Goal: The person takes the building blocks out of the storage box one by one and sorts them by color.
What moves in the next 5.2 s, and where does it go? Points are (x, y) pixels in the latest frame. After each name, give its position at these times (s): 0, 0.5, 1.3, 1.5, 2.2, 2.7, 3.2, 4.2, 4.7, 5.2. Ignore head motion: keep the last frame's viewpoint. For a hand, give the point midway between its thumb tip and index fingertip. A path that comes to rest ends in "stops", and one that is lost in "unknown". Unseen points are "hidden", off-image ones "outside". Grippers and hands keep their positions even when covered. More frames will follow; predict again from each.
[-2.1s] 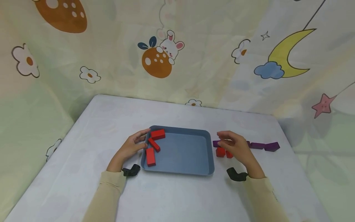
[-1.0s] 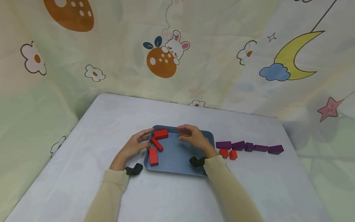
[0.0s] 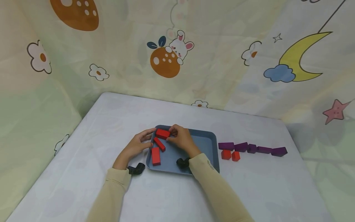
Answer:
wide red rectangular block: (163, 134) (166, 134) (207, 138) (221, 144) (252, 154) (249, 157) stops
right hand: (168, 136) (170, 135) (213, 139) (227, 144) (260, 156) (256, 158) (258, 156) (198, 140) (177, 138) (162, 142)

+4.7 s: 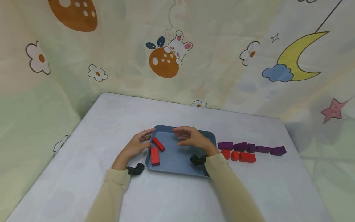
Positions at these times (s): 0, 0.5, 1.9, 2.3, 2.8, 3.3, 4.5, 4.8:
thin red bar block: (159, 144) (159, 144) (202, 144) (227, 147) (256, 154) (262, 160) stops
right hand: (176, 138) (161, 142) (203, 143) (229, 147) (257, 154) (263, 159) (248, 150) (230, 148)

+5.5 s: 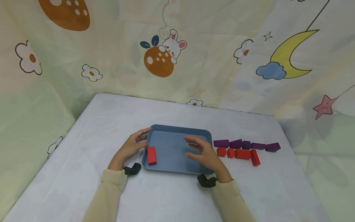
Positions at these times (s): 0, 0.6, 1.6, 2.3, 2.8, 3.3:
thick red rectangular block: (151, 155) (151, 155) (156, 152) (195, 146) (229, 150) (258, 155)
right hand: (187, 148) (165, 152) (156, 152) (197, 146) (231, 151) (262, 154)

